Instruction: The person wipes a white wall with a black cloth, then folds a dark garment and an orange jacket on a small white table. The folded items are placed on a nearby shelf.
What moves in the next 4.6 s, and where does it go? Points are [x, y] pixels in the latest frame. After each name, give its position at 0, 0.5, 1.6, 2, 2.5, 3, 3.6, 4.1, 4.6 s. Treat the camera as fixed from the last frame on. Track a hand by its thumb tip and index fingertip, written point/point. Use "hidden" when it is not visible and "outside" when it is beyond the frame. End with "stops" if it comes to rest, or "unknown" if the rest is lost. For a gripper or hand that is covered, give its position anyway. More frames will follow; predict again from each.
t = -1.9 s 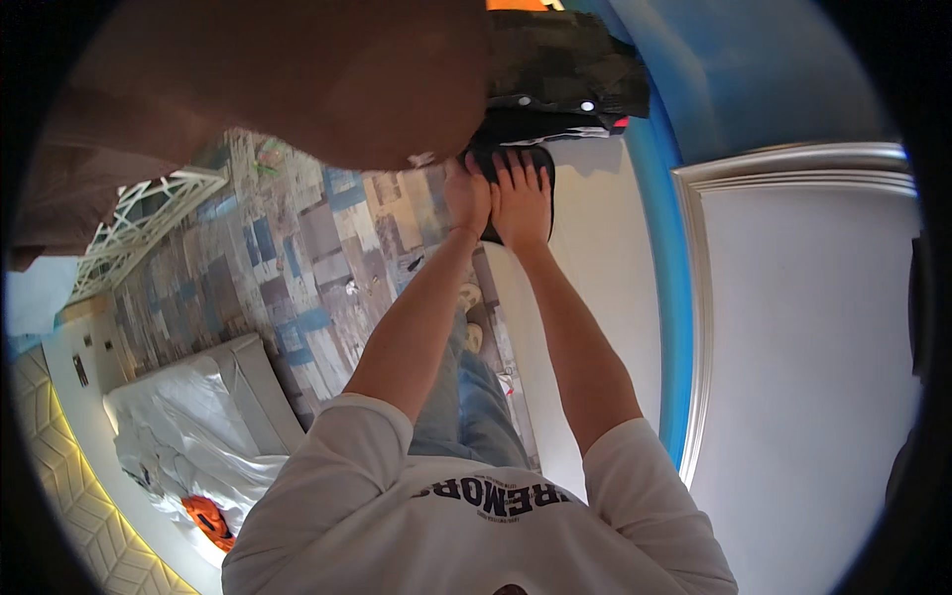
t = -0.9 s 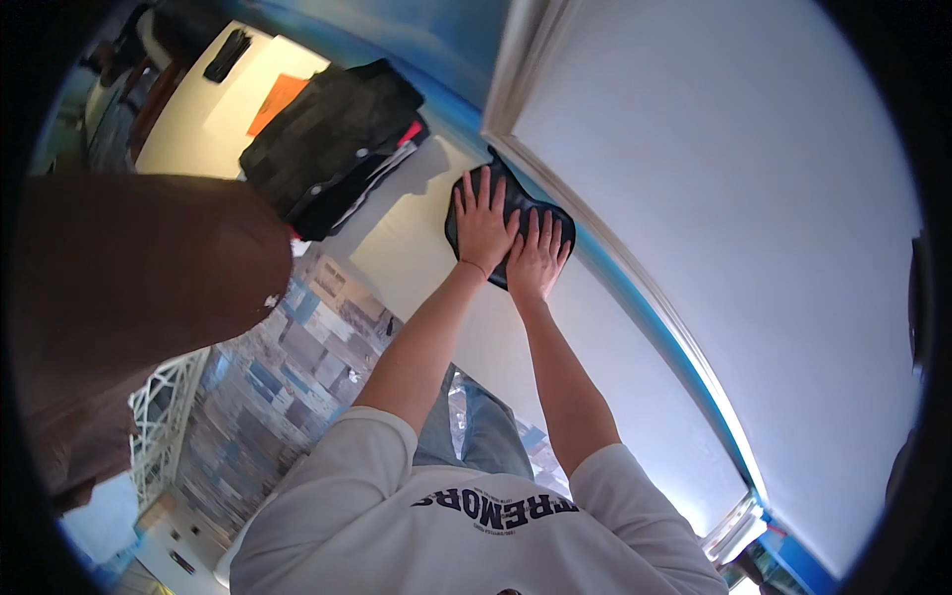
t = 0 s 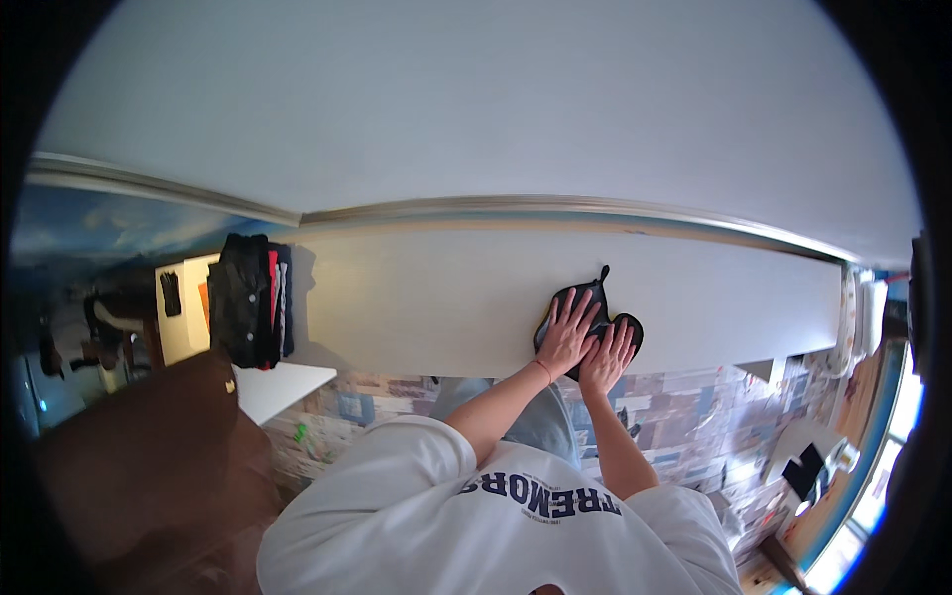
dark grey cleaning cloth with yellow underside: [588, 330] [450, 337] [570, 283] [583, 270] [517, 257] [416, 282] [518, 330] [592, 325] [633, 318]
left hand: [594, 337]/[596, 302] [459, 333]/[446, 297] [579, 286]/[603, 254] [595, 270]/[619, 244] [524, 237]/[525, 211] [425, 275]/[432, 241] [531, 331]/[552, 302] [599, 330]/[624, 307] [644, 323]/[668, 305]
right hand: [595, 339]/[612, 322] [458, 351]/[474, 324] [562, 305]/[594, 298] [573, 288]/[607, 282] [507, 272]/[540, 255] [413, 301]/[421, 278] [528, 345]/[559, 333] [613, 335]/[641, 331] [653, 329]/[676, 329]

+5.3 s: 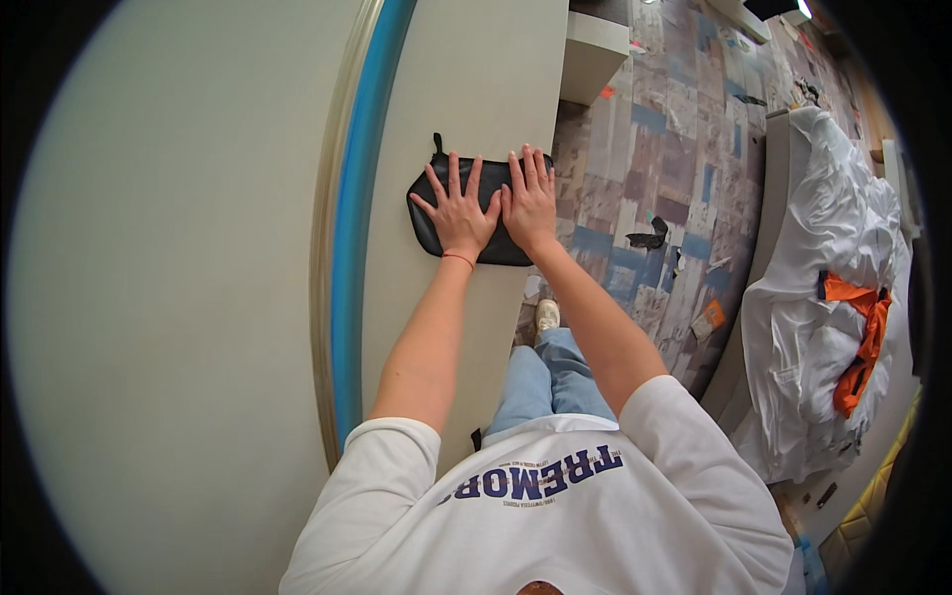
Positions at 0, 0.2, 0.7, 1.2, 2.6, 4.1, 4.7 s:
dark grey cleaning cloth with yellow underside: [482, 210] [483, 202] [483, 180] hidden [493, 183] [511, 151] [471, 145]
left hand: [497, 192]/[479, 156] [498, 185]/[479, 150] [493, 161]/[474, 128] unknown

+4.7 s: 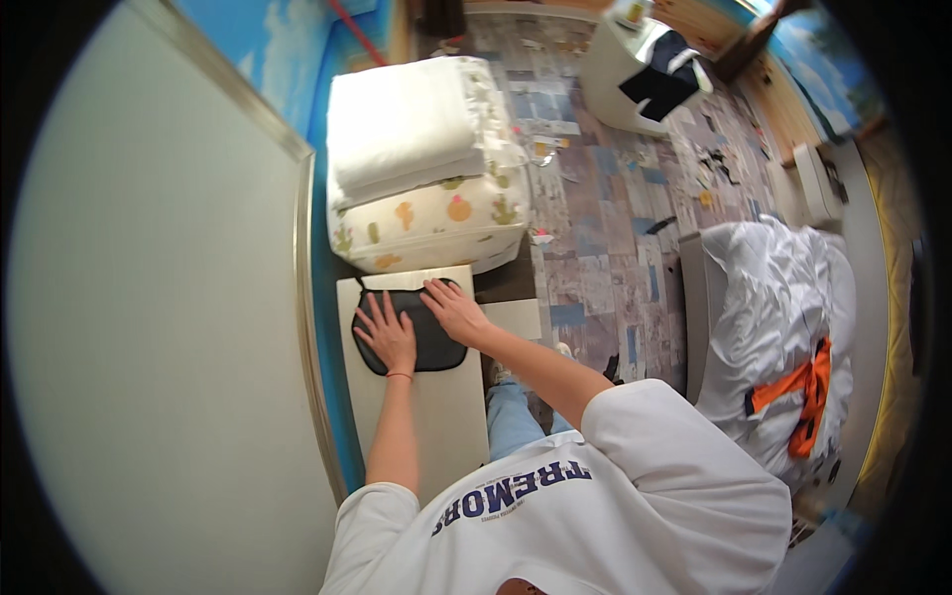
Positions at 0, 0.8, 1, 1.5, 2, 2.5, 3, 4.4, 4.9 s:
dark grey cleaning cloth with yellow underside: [412, 327] [434, 326] [456, 325] [656, 314] [607, 244] [644, 181] [670, 103] [633, 10] [643, 7]
dark navy pants with white side stripes: [663, 76] [663, 76] [663, 76] [663, 76] [663, 76] [663, 76] [663, 76] [662, 95] [649, 110]
left hand: [403, 315]/[384, 293] [422, 317]/[405, 301] [444, 315]/[428, 297] [628, 296]/[621, 303] [581, 244]/[575, 244] [620, 190]/[619, 193] [649, 110]/[648, 118] [633, 34]/[636, 26] [641, 43]/[648, 36]
right hand: [441, 318]/[426, 297] [552, 372]/[552, 365] [600, 371]/[600, 370] [649, 333]/[634, 336] [632, 288]/[624, 293] [643, 182]/[626, 192] [665, 113]/[658, 118] [635, 77]/[636, 82] [663, 99]/[670, 108]

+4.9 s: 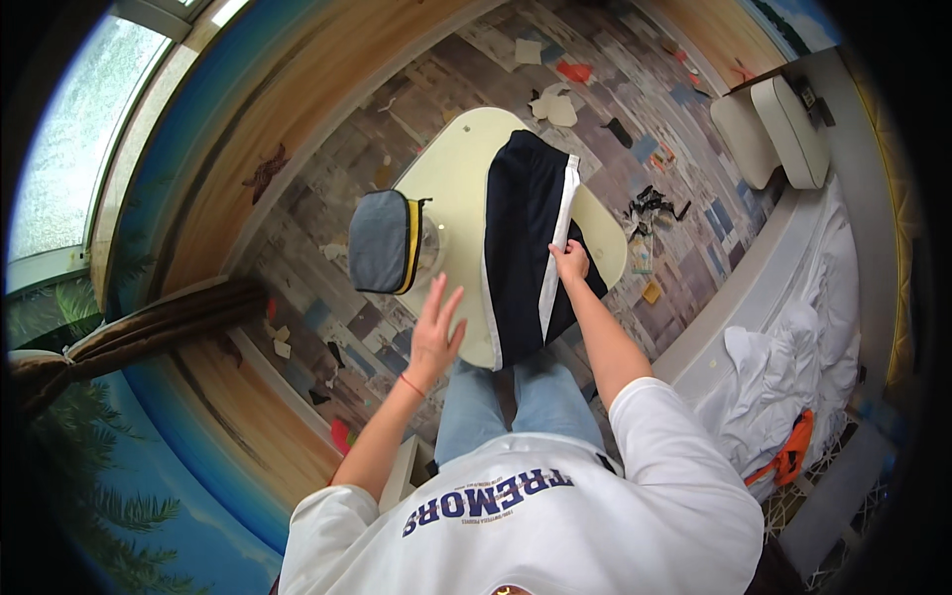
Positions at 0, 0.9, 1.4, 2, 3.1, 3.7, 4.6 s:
dark navy pants with white side stripes: [533, 245] [542, 294] [537, 329] [569, 300] [590, 383] [459, 439] [410, 514]
left hand: [460, 320]/[462, 288] [550, 328]/[555, 310] [423, 324]/[426, 300] [455, 272]/[460, 244] [590, 343]/[579, 309] [359, 549]/[428, 522] [244, 594]/outside
right hand: [547, 245]/[565, 243] [576, 303]/[590, 269] [592, 266]/[578, 243] [647, 218]/[645, 197] [569, 333]/[603, 284] [538, 346]/[529, 340] [515, 365]/[508, 361]

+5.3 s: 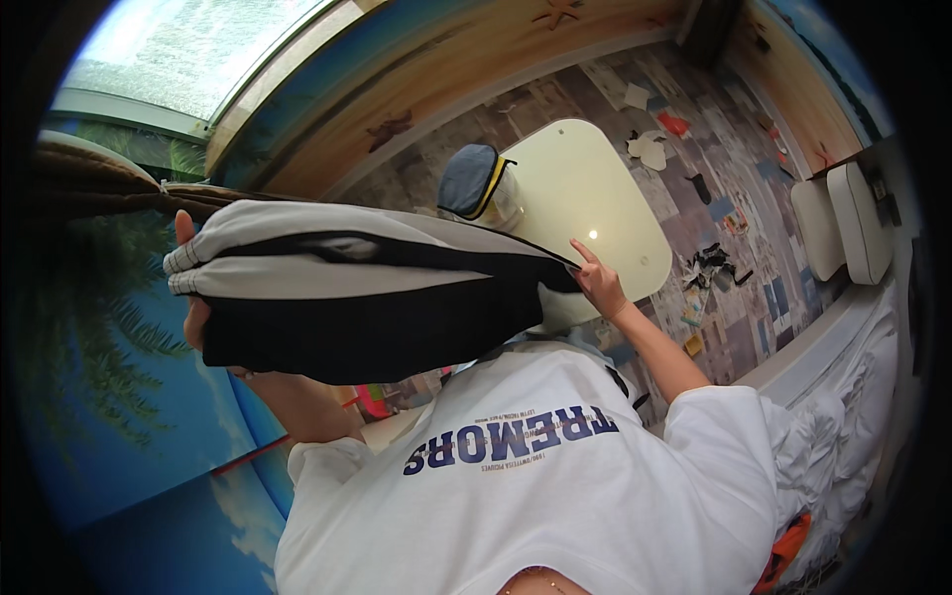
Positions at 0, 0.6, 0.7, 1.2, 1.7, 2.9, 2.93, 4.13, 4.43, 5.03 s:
dark navy pants with white side stripes: [379, 295] [363, 336] [364, 340] [419, 315] [571, 309] [572, 286] [572, 286] [563, 278] stops
left hand: [198, 302]/[179, 218] [150, 291]/[158, 338] [150, 304]/[165, 337] [244, 338]/[245, 305] [423, 326]/[428, 318] [533, 320]/[529, 281] [531, 320]/[527, 281] [594, 259]/[595, 267] [587, 268]/[583, 281] [599, 271]/[582, 272]
right hand: [577, 268]/[587, 269] [524, 264]/[521, 258] [520, 269]/[514, 263] [593, 283]/[598, 272] [701, 255]/[699, 244] [684, 267]/[671, 273] [683, 266]/[670, 270] [629, 274]/[625, 255] [641, 258]/[647, 242] [605, 257]/[600, 247]

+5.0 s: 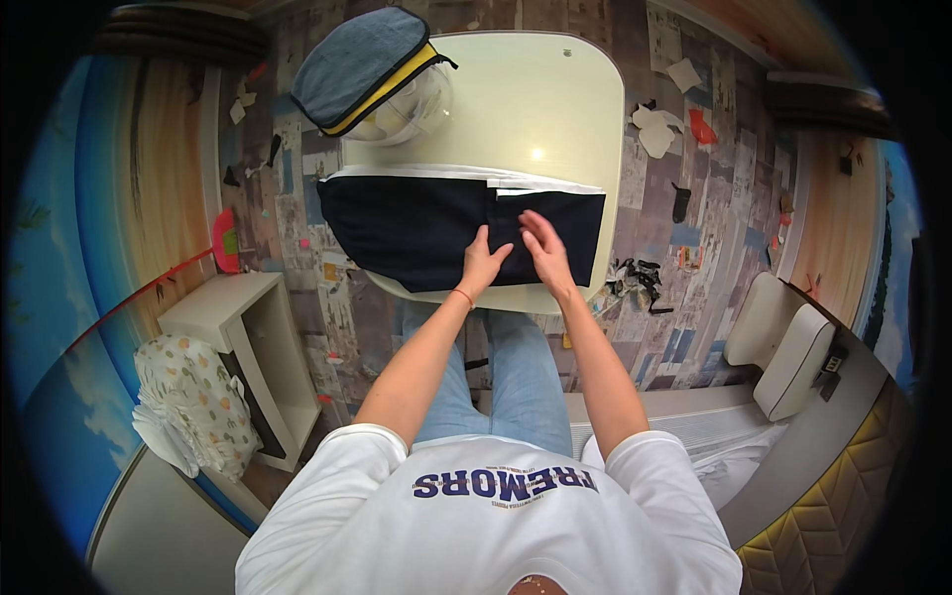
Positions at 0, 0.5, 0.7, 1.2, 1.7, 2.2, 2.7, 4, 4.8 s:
dark navy pants with white side stripes: [461, 229] [472, 230] [509, 239] [478, 235] [479, 236] [474, 234] [481, 237] [477, 242] [443, 226]
left hand: [511, 242]/[492, 228] [537, 269]/[537, 230] [574, 271]/[564, 232] [501, 226]/[489, 214] [508, 229]/[500, 233] [514, 242]/[509, 205] [543, 250]/[533, 211] [462, 226]/[445, 190] [391, 207]/[376, 208]
right hand: [530, 231]/[531, 214] [599, 238]/[610, 239] [636, 251]/[649, 253] [560, 256]/[569, 241] [557, 219]/[567, 197] [557, 226]/[577, 208] [566, 233]/[575, 235] [484, 210]/[489, 176] [484, 195]/[500, 181]

